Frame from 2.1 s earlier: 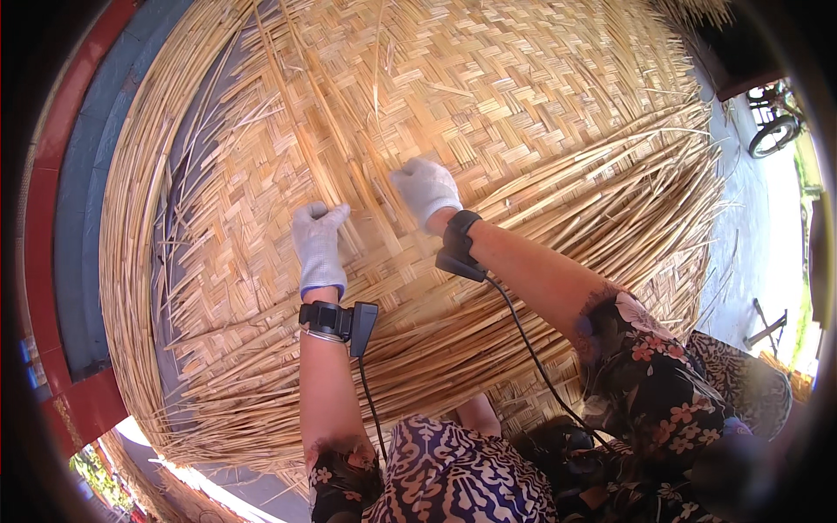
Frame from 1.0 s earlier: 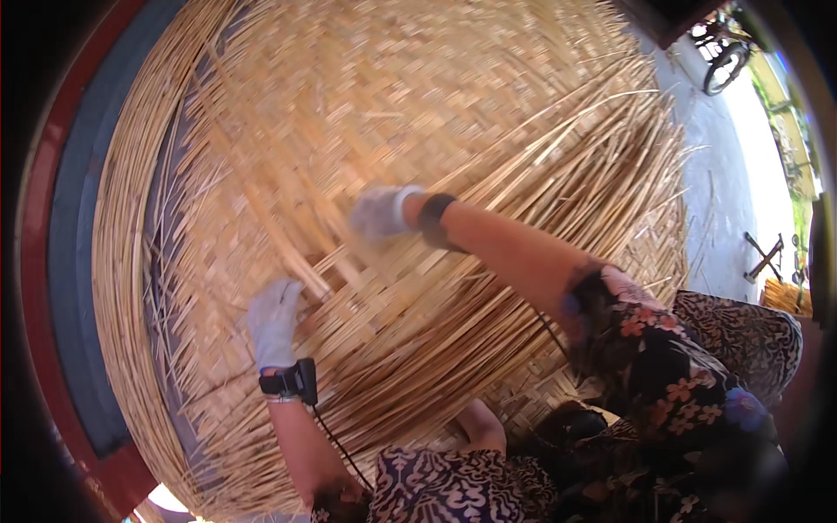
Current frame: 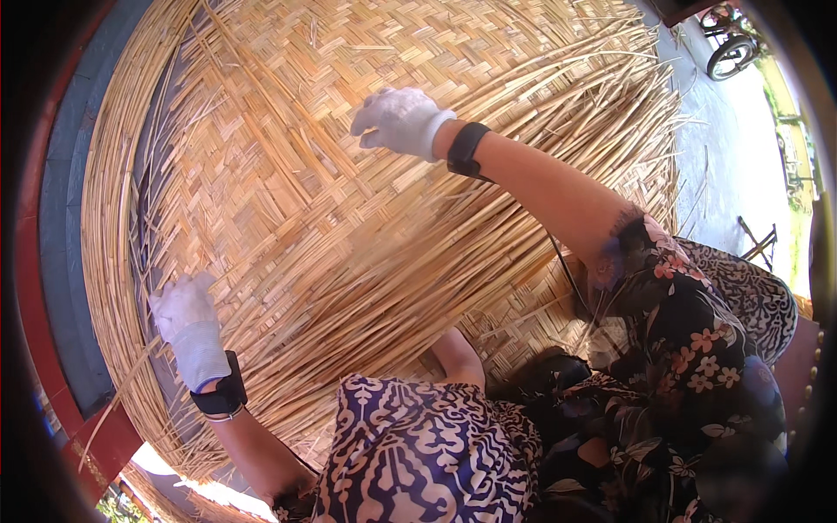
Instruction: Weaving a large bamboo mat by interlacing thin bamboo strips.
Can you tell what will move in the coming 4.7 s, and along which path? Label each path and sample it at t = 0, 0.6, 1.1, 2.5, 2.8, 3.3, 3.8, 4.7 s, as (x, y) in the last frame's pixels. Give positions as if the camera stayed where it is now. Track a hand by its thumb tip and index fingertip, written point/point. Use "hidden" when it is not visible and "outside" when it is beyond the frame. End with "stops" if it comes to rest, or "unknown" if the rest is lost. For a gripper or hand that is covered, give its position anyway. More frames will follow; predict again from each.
thin bamboo strip: hidden (473, 228) (522, 180) (162, 31) (311, 241) (329, 237) (328, 247) (329, 92)
left hand: (200, 302)/(201, 282) (409, 276)/(399, 251) (300, 323)/(295, 327) (322, 215)/(328, 157) (253, 239)/(268, 221) (299, 218)/(310, 229) (292, 237)/(306, 230) (241, 164)/(253, 159)
right hand: (362, 141)/(362, 131) (472, 227)/(469, 223) (559, 132)/(533, 136) unknown

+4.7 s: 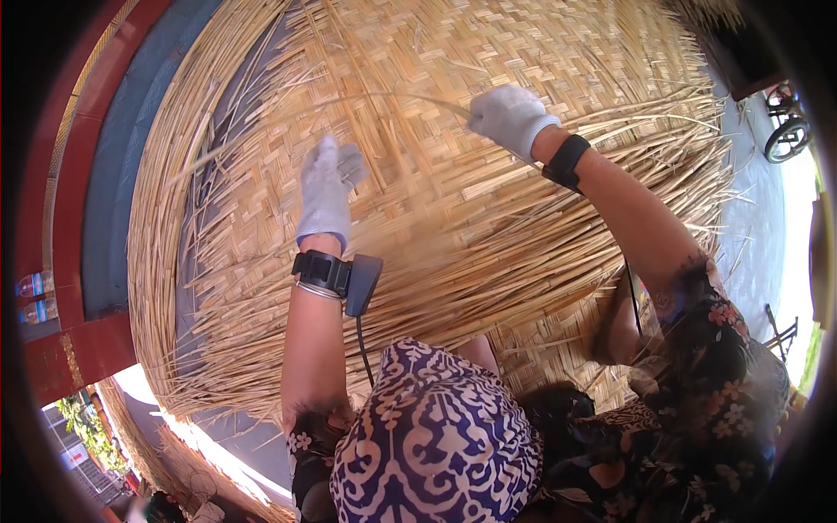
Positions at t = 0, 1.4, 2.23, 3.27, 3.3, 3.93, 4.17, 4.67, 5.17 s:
thin bamboo strip: (418, 98) (384, 157) (407, 167) (457, 186) (457, 186) hidden hidden hidden hidden
long narrow bamboo strip: hidden hidden hidden hidden hidden (506, 223) (513, 217) (480, 186) (438, 123)
left hand: (323, 139)/(333, 138) (331, 193)/(332, 187) (351, 191)/(342, 186) (394, 249)/(395, 242) (394, 248)/(395, 241) (407, 259)/(396, 256) (406, 231)/(402, 223) (481, 294)/(481, 263) (252, 230)/(258, 218)
right hand: (480, 135)/(489, 131) (459, 124)/(457, 123) (460, 154)/(469, 151) (492, 238)/(484, 246) (500, 227)/(489, 241) (521, 217)/(510, 221) (532, 213)/(522, 230) (576, 147)/(559, 130) (649, 58)/(652, 45)

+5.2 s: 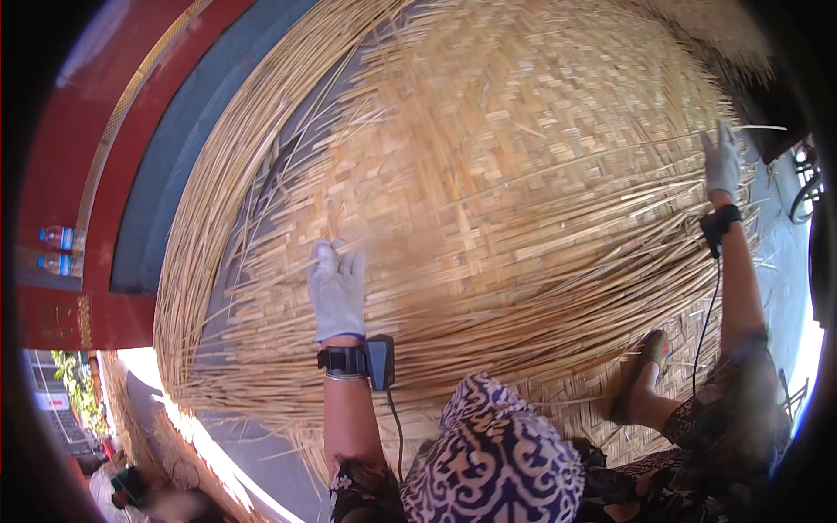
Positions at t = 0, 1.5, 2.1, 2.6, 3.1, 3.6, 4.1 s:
long narrow bamboo strip: (510, 183) (448, 191) (463, 194) (478, 185) (474, 180) (481, 173) (479, 191)
left hand: (317, 250)/(324, 240) (421, 190)/(425, 194) (446, 194)/(446, 185) (420, 190)/(422, 196) (412, 189)/(415, 183) (385, 185)/(388, 183) (446, 184)/(444, 177)
right hand: (698, 131)/(701, 117) (467, 189)/(469, 189) (474, 189)/(479, 197) (504, 176)/(508, 177) (504, 180)/(504, 175) (531, 166)/(528, 167) (502, 190)/(498, 184)

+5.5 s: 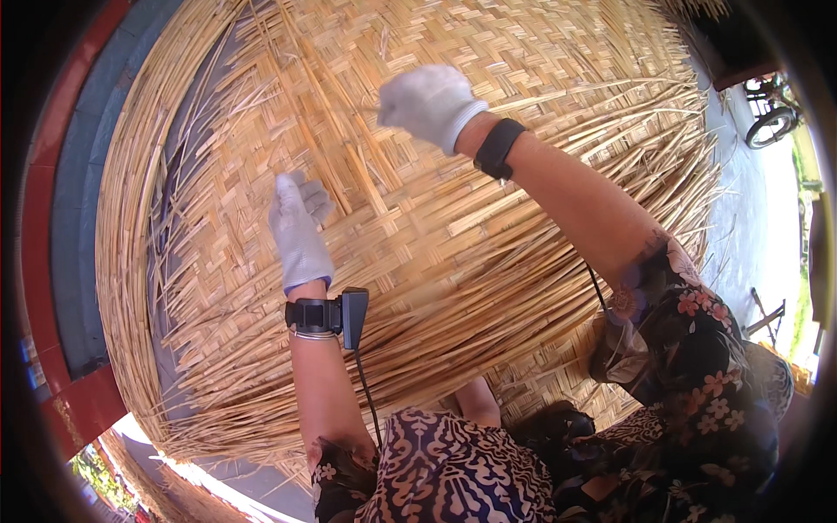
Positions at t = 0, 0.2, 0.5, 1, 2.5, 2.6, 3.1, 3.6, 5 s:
long narrow bamboo strip: (379, 118) (503, 6) (379, 74) (419, 142) (367, 199) (366, 200) (388, 197) hidden hidden
wide flattened bamboo strip: hidden hidden hidden hidden hidden hidden hidden (516, 285) (618, 229)
bunch of partly woven bamboo strips: (318, 115) (318, 115) (307, 87) (309, 54) (325, 106) stops
left hand: (298, 175)/(306, 177) (329, 178)/(311, 184) (333, 179)/(313, 177) (278, 149)/(296, 135) (215, 252)/(199, 249) (207, 250)/(194, 239) (352, 234)/(360, 201) (432, 307)/(426, 301) (416, 333)/(396, 292)
right hand: (391, 124)/(401, 111) (481, 21)/(479, 25) (384, 119)/(397, 122) (349, 156)/(349, 153) (410, 175)/(420, 164) (409, 175)/(419, 164) (424, 152)/(422, 141) (536, 287)/(540, 285) (659, 195)/(640, 167)

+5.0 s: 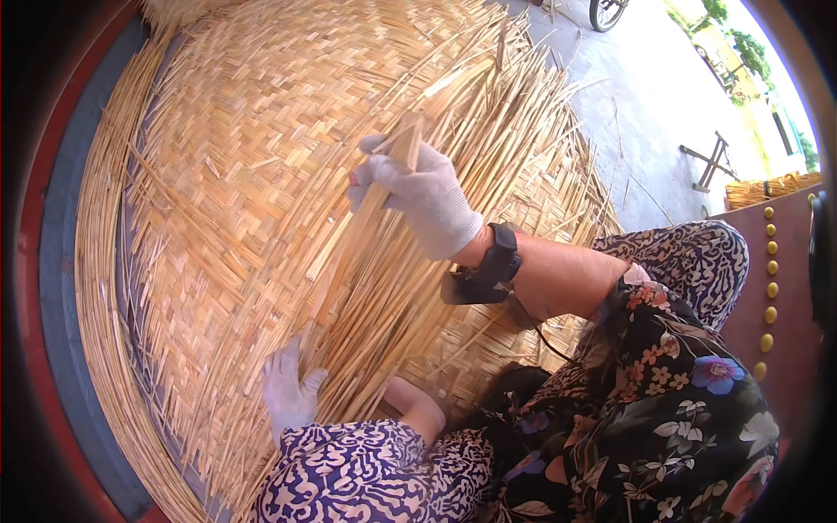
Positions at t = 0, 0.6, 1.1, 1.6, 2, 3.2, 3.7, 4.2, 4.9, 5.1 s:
wide flattened bamboo strip: (373, 203) (120, 343) (77, 289) (139, 42) (222, 109) (267, 83) (360, 126) (232, 231) (227, 258) (228, 258)
right hand: (384, 152)/(371, 141) (222, 348)/(188, 278) (202, 275)/(209, 255) outside (498, 48)/(516, 26) outside (458, 38)/(449, 24) (240, 223)/(240, 222) (268, 217)/(263, 214) (252, 217)/(254, 216)

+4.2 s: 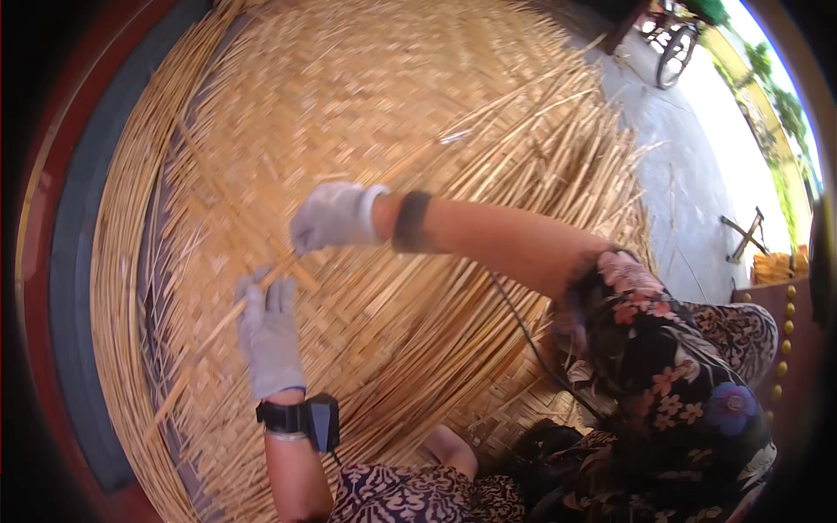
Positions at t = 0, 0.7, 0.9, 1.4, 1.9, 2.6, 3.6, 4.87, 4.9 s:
wide flattened bamboo strip: (290, 259) (276, 281) (277, 282) (277, 283) (284, 281) (275, 286) (275, 298) (296, 161) (295, 159)
bunch of partly woven bamboo strips: (229, 209) (229, 209) (229, 209) (229, 209) (229, 209) (229, 209) (229, 209) (212, 201) (212, 200)
left hand: (243, 290)/(250, 275) (234, 305)/(235, 301) (244, 307)/(242, 302) (246, 305)/(243, 299) (244, 301)/(246, 295) (205, 342)/(210, 326) (179, 373)/(181, 369) (258, 247)/(250, 253) (257, 248)/(248, 253)
right hand: (303, 252)/(301, 250) (327, 245)/(321, 240) (311, 244)/(312, 242) (315, 245)/(329, 248) (329, 262)/(330, 255) (330, 255)/(336, 241) (367, 244)/(364, 244) (341, 184)/(347, 189) (341, 184)/(347, 189)

